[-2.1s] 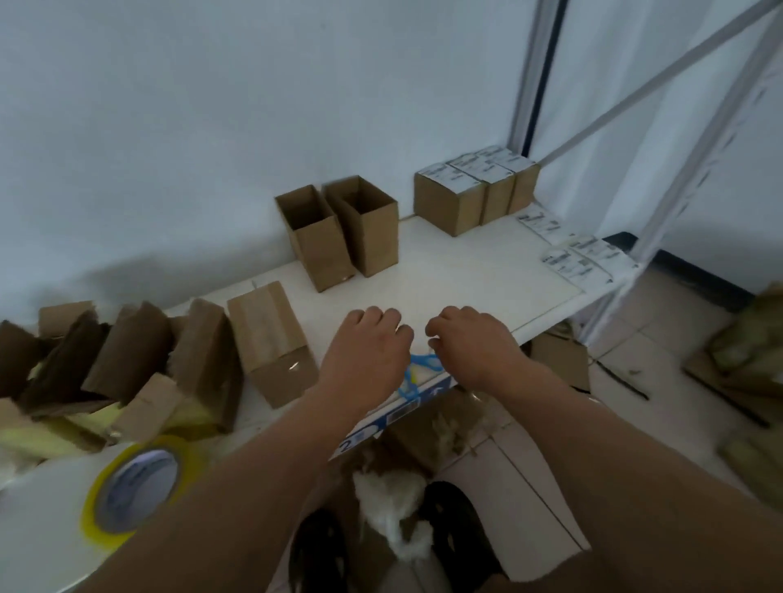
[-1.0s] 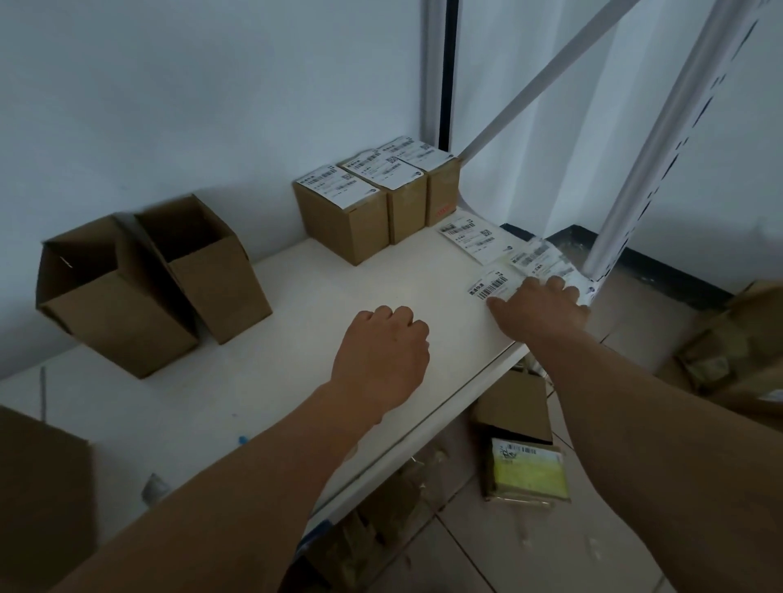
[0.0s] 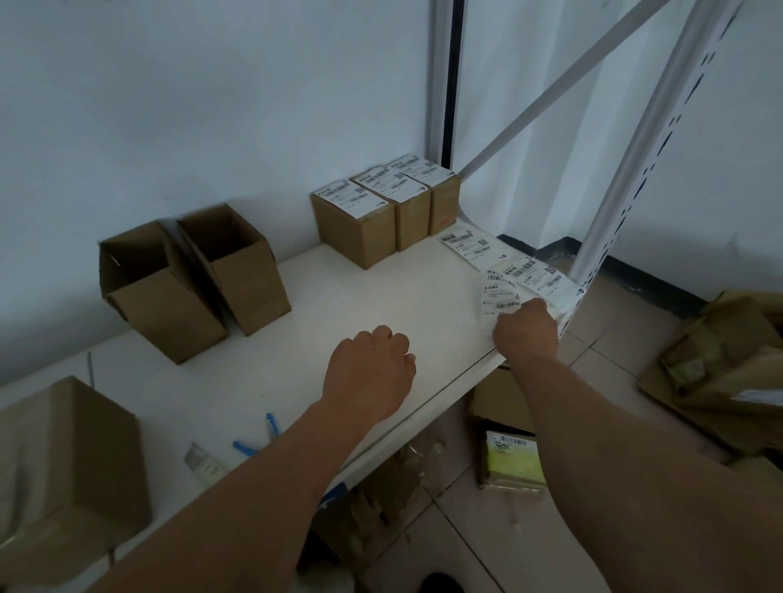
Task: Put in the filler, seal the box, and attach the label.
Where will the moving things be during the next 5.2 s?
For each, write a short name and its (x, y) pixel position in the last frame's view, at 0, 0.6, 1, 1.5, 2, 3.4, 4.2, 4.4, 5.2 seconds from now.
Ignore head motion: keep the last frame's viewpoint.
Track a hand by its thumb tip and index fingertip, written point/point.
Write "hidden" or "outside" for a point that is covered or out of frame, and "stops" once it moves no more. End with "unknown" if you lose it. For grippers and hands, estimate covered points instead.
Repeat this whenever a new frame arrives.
white shipping label: (503, 300) (141, 370) outside outside outside outside outside outside outside
sealed small cardboard box: (67, 477) (67, 477) (67, 477) (100, 478) (121, 469) (114, 469) (144, 463) (140, 461) (134, 458)
left hand: (408, 344)/(398, 344) (112, 379)/(125, 371) outside outside outside outside/(15, 457) (7, 495)/(29, 465) (4, 497)/(25, 470) outside/(38, 458)
right hand: (510, 318)/(522, 313) (248, 365)/(251, 396) (48, 440)/(59, 440) (43, 441)/(58, 418) (44, 445)/(77, 405) (44, 449)/(72, 423) (18, 382)/(80, 387) (4, 377)/(94, 343) (51, 432)/(98, 404)

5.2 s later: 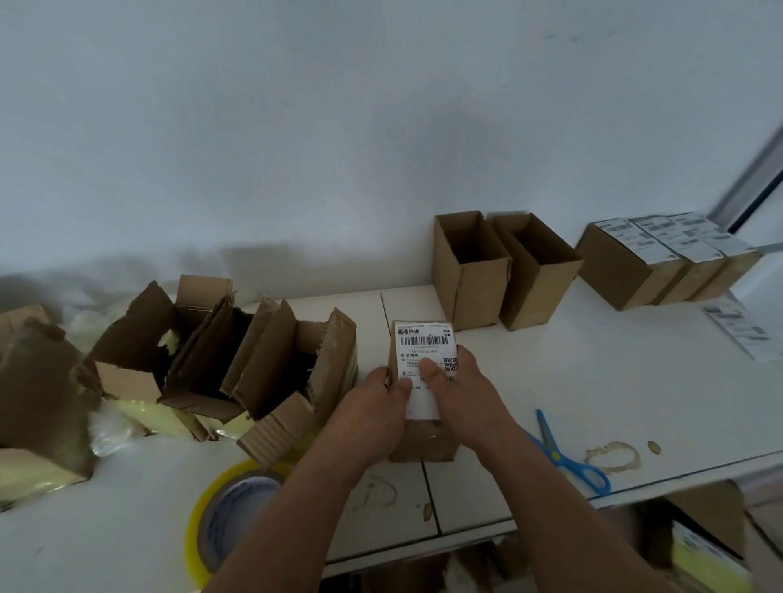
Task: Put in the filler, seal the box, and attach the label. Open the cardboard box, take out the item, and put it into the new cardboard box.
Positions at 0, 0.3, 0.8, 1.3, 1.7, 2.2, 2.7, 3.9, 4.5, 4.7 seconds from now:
white shipping label: (426, 367) (435, 369) (434, 361) (434, 362) (434, 363) (464, 374) (614, 361) (610, 255) (602, 247) (602, 247)
sealed small cardboard box: (423, 395) (430, 397) (427, 386) (427, 386) (426, 387) (452, 394) (589, 387) (590, 276) stops
left hand: (404, 369)/(408, 370) (406, 355)/(413, 363) (419, 325)/(417, 319) (421, 323)/(404, 307) (417, 323)/(417, 334) (422, 331)/(431, 340) (558, 343)/(546, 344) (607, 308)/(599, 296) (567, 320)/(554, 319) (474, 353)/(461, 350)
right hand: (426, 356)/(439, 346) (437, 361)/(445, 346) (432, 384)/(442, 361) (441, 387)/(436, 387) (438, 388)/(433, 389) (476, 403)/(467, 403) (634, 390)/(621, 401) (634, 271)/(631, 278) (584, 307)/(579, 321) (514, 337)/(511, 345)

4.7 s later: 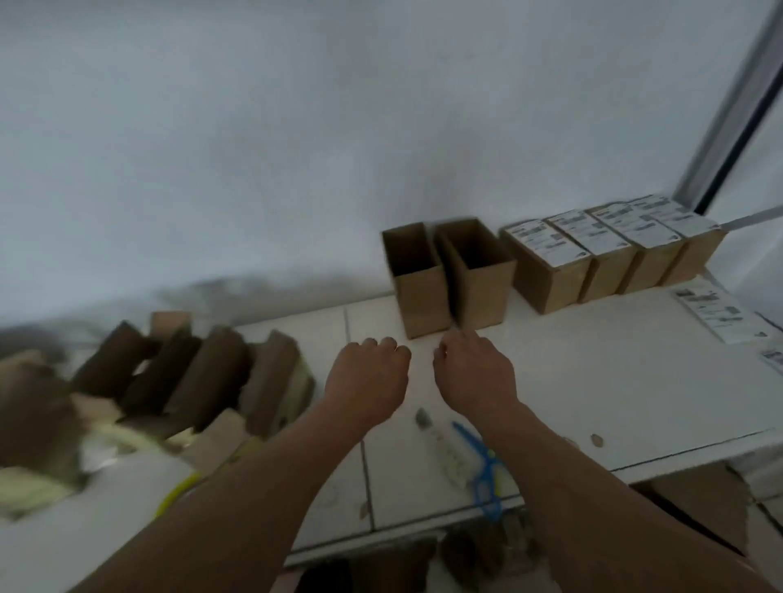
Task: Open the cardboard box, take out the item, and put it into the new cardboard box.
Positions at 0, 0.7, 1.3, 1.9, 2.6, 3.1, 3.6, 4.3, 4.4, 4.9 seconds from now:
worn taped cardboard box: hidden outside outside outside outside outside (21, 371) (315, 443) (312, 440) (300, 437)
left hand: (403, 360)/(395, 358) outside outside outside outside outside outside (259, 439)/(273, 414) (269, 436)/(272, 405) (268, 472)/(262, 393)
right hand: (442, 342)/(446, 350) (29, 491)/(44, 488) outside outside outside outside (13, 376)/(52, 330) (292, 472)/(319, 452) (281, 463)/(300, 455) (405, 425)/(422, 418)

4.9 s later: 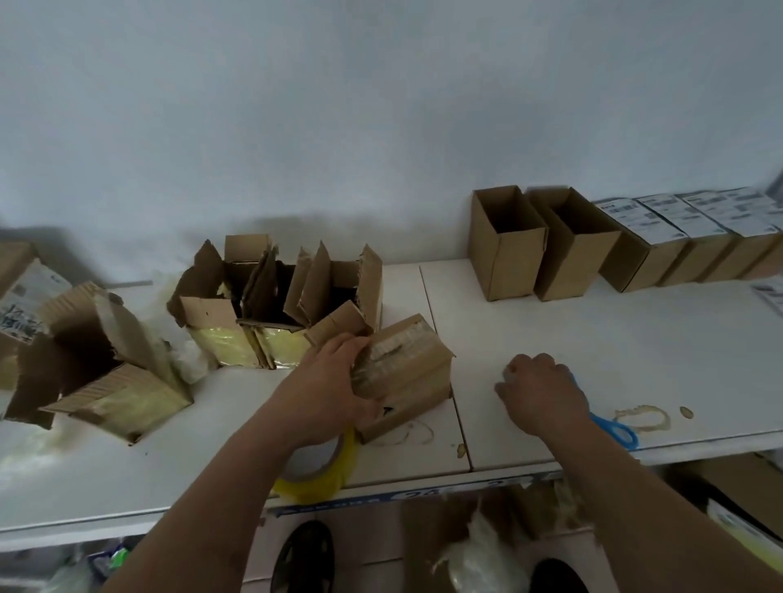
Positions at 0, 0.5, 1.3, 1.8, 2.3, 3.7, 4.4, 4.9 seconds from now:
worn taped cardboard box: (399, 377) (396, 366) (400, 368) (401, 366) (402, 366) (477, 379) (477, 373) (460, 373)
cream utility knife: (522, 397) (512, 387) (503, 317) (487, 321) (504, 338) (589, 358) (589, 375) (556, 342)
left hand: (383, 401)/(369, 329) (375, 393)/(377, 322) (377, 392)/(381, 320) (378, 392)/(381, 320) (385, 388)/(380, 317) (495, 397)/(467, 336) (488, 382)/(452, 313) (453, 371)/(421, 303)
right hand: (500, 377)/(512, 373) (512, 388)/(515, 385) (481, 319)/(474, 307) (469, 320)/(461, 308) (481, 335)/(474, 331) (572, 352)/(561, 349) (568, 367)/(564, 367) (536, 342)/(527, 335)

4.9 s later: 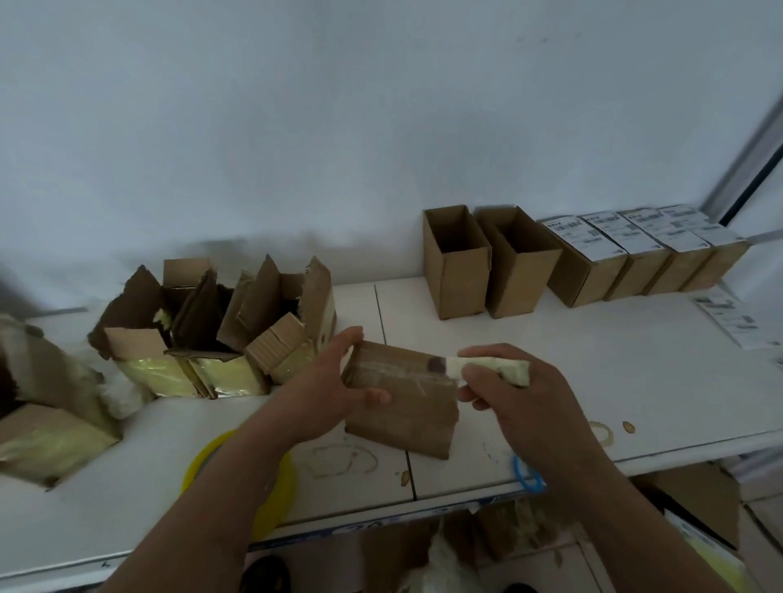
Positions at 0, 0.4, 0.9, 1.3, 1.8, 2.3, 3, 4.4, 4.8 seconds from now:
worn taped cardboard box: (404, 399) (397, 406) (396, 404) (400, 402) (400, 400) (403, 386) (390, 386) (350, 400) (348, 387)
cream utility knife: (481, 369) (396, 348) (401, 352) (433, 364) (510, 379) (490, 392) (477, 399) stops
left hand: (393, 398)/(365, 326) (377, 398)/(355, 314) (374, 398)/(358, 319) (378, 399)/(361, 322) (376, 397)/(363, 323) (463, 446)/(441, 369) (415, 429)/(408, 369) (330, 371)/(327, 339) (302, 354)/(296, 318)
right hand: (469, 367)/(460, 360) (384, 346)/(372, 348) (390, 348)/(378, 351) (424, 362)/(415, 372) (501, 376)/(489, 384) (499, 406)/(483, 378) (462, 363)/(463, 321) (346, 355)/(378, 365) (398, 337)/(389, 358)

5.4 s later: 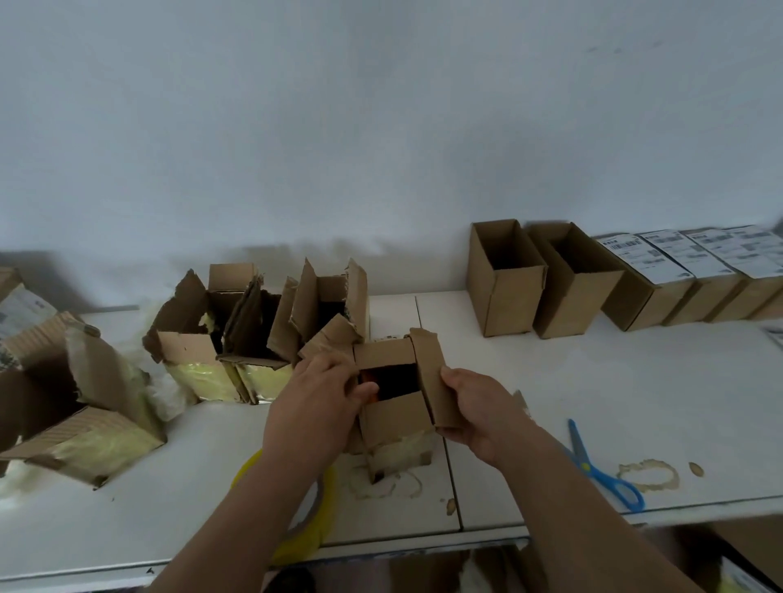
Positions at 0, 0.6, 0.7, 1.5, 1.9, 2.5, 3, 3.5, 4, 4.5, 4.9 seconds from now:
worn taped cardboard box: (394, 403) (389, 406) (390, 406) (387, 392) (386, 376) (396, 369) (389, 381) (381, 384) (381, 378) (380, 377) (376, 373)
open-top plain cardboard box: (505, 278) (505, 278) (505, 278) (505, 278) (505, 267) (499, 293) (491, 407) (473, 407) stops
orange tube with white cap: (365, 396) (365, 396) (365, 396) (365, 396) (365, 396) (365, 396) (365, 396) (365, 396) (365, 396) (355, 391) (350, 365)
left hand: (374, 377)/(362, 363) (409, 462)/(350, 346) (406, 462)/(347, 346) (394, 440)/(341, 332) (412, 415)/(364, 314) (430, 348)/(409, 308) (401, 369)/(381, 335) (353, 349)/(346, 327) (344, 377)/(344, 350) (334, 383)/(343, 349) (332, 377)/(341, 345)
right hand: (446, 368)/(434, 376) (432, 351)/(418, 323) (402, 352)/(395, 326) (400, 310)/(397, 320) (470, 259)/(469, 258) (493, 286)/(491, 281) (472, 416)/(459, 394) (381, 339)/(384, 345) (352, 325)/(373, 347) (340, 332)/(363, 362) (337, 338)/(355, 361)

